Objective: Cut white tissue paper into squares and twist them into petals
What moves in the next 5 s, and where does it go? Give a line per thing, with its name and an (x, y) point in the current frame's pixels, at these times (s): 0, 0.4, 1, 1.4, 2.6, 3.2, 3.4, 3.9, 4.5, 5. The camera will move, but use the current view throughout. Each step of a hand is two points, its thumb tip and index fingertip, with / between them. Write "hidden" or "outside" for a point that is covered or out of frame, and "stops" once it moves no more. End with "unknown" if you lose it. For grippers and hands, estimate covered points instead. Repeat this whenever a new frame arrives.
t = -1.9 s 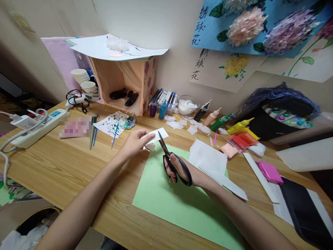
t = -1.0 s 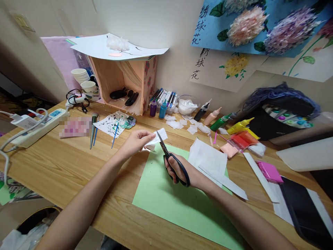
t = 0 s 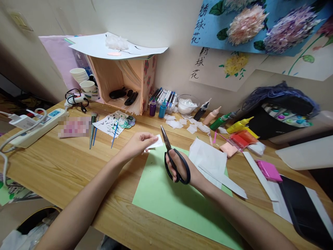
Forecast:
black-handled scissors: (172, 156) (183, 142) (169, 161) (169, 160) (232, 138) (311, 136) (305, 129) (243, 126) (214, 132) (186, 153)
short white tissue strip: (155, 142) (164, 142) (157, 132) (158, 134) (148, 134) (148, 134) (148, 134) hidden hidden hidden
long white tissue strip: (223, 180) (223, 180) (223, 180) (223, 180) (223, 180) (227, 177) (234, 169) (192, 137) (179, 134) (166, 126)
left hand: (160, 138)/(157, 147) (164, 142)/(159, 146) (159, 133)/(152, 137) (160, 134)/(154, 138) (177, 143)/(173, 142) (225, 178)/(224, 173) (231, 169)/(222, 166) (192, 139)/(184, 143) (178, 135)/(166, 142) (170, 125)/(161, 134)
right hand: (167, 150)/(167, 162) (174, 140)/(175, 148) (166, 157)/(163, 168) (163, 159)/(168, 168) (241, 132)/(216, 148) outside/(267, 145) (307, 128)/(272, 147) (215, 135)/(216, 133) (201, 136)/(199, 139) (187, 154)/(176, 162)

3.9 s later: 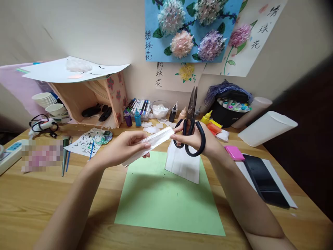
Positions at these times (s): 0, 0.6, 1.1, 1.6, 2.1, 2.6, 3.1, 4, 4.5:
black-handled scissors: (189, 125) (170, 134) (153, 158) (153, 156) (150, 160) (148, 161) (161, 144) (147, 162) (147, 161)
long white tissue strip: (151, 143) (141, 143) (129, 138) (125, 143) (122, 147) (116, 152) (132, 152) (130, 142) (129, 142)
left hand: (152, 145)/(150, 149) (142, 143)/(134, 152) (134, 136)/(129, 145) (137, 137)/(131, 147) (136, 140)/(133, 151) (136, 142)/(130, 153) (144, 150)/(139, 156) (136, 141)/(131, 149) (136, 142)/(129, 149)
right hand: (169, 137)/(175, 134) (158, 140)/(163, 142) (150, 159)/(149, 168) (147, 160)/(153, 166) (146, 163)/(149, 171) (141, 165)/(147, 171) (151, 145)/(154, 150) (143, 163)/(144, 172) (141, 165)/(146, 170)

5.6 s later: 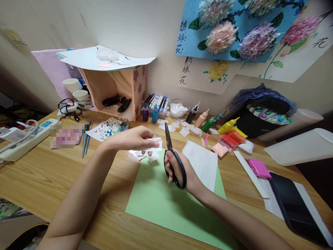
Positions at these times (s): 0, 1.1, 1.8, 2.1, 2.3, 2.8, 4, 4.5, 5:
black-handled scissors: (172, 154) (185, 140) (174, 154) (173, 154) (172, 153) (172, 154) (248, 156) (248, 165) (247, 174)
long white tissue strip: (148, 144) (162, 131) (165, 127) (164, 127) (162, 127) (163, 130) hidden hidden hidden
white tissue sheet: (201, 162) (201, 162) (201, 162) (201, 162) (201, 162) (201, 162) (201, 164) (205, 150) (207, 149)
left hand: (162, 146)/(150, 150) (161, 130)/(152, 134) (165, 127)/(158, 133) (165, 127)/(157, 133) (165, 126)/(158, 132) (166, 131)/(157, 137) (191, 150)/(184, 145) (195, 139)/(190, 141) (193, 141)/(191, 143)
right hand: (165, 152)/(166, 162) (182, 134)/(176, 146) (172, 151)/(165, 163) (169, 154)/(166, 164) (165, 155)/(168, 162) (167, 156)/(167, 164) (222, 152)/(229, 158) unknown

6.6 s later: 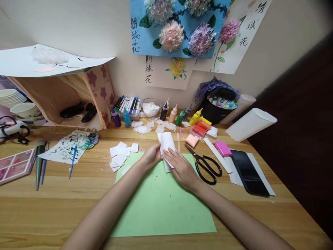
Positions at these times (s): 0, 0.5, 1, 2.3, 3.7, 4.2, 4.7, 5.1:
white tissue sheet: (167, 151) (167, 151) (168, 152) (176, 155) (176, 156) (176, 158) (177, 159) (176, 154)
left hand: (162, 142)/(168, 141) (162, 139)/(169, 140) (163, 142)/(169, 142) (174, 149)/(171, 156) (172, 146)/(173, 154) (175, 149)/(176, 154) (179, 153)/(179, 154) (175, 151)/(174, 152)
right hand: (170, 166)/(162, 153) (169, 166)/(161, 153) (175, 156)/(177, 147) (176, 152)/(177, 146) (187, 141)/(190, 141) (185, 143)/(186, 144) (183, 145)/(186, 142) (180, 147)/(180, 145)

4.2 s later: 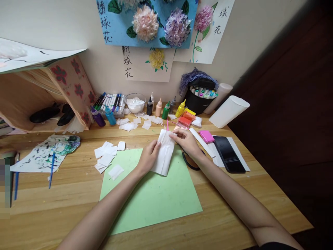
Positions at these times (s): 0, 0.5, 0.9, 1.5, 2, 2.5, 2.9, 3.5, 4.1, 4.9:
black-handled scissors: (188, 158) (188, 158) (188, 158) (188, 158) (188, 158) (185, 152) (159, 158) (154, 163) stops
white tissue sheet: (163, 151) (165, 152) (163, 147) (159, 145) (151, 140) (139, 136) (132, 135) (127, 134) (126, 134) (124, 134)
left hand: (160, 143)/(162, 148) (165, 146)/(165, 147) (161, 144)/(161, 146) (156, 142)/(155, 149) (149, 137)/(150, 143) (140, 131)/(140, 134) (128, 132)/(132, 134) (123, 132)/(126, 134) stops
right hand: (169, 136)/(171, 136) (168, 138)/(171, 135) (165, 140)/(166, 139) (156, 151)/(159, 150) (159, 151)/(160, 151) (192, 161)/(193, 156) (166, 164)/(166, 167) (175, 148)/(161, 175) stops

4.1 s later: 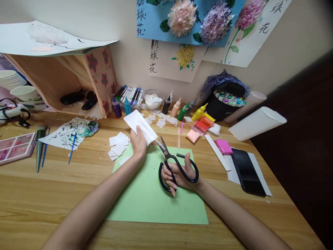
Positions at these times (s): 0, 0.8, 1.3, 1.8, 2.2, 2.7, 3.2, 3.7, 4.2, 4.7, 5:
black-handled scissors: (172, 162) (173, 164) (176, 161) (178, 162) (179, 160) (179, 159) (181, 160) (182, 160) (185, 157) (188, 154) (191, 152)
white tissue sheet: (140, 128) (139, 127) (145, 127) (147, 127) (146, 128) (149, 131) (151, 131) (156, 134) (160, 136) (165, 139) (168, 141)
left hand: (137, 125)/(140, 129) (136, 125)/(140, 129) (142, 124)/(145, 128) (149, 123)/(151, 127) (150, 125)/(149, 129) (154, 128)/(153, 133) (155, 129)/(155, 134) (161, 131)/(160, 137) (167, 134)/(165, 141) (170, 137)/(167, 145) (173, 138)/(170, 146)
right hand: (189, 152)/(170, 175) (190, 152)/(170, 176) (192, 150)/(172, 172) (190, 150)/(176, 172) (188, 150)/(178, 170) (188, 150)/(176, 169) (191, 150)/(177, 169) (191, 149)/(178, 168) (194, 146)/(180, 165) (196, 144)/(179, 162) (199, 143)/(181, 160)

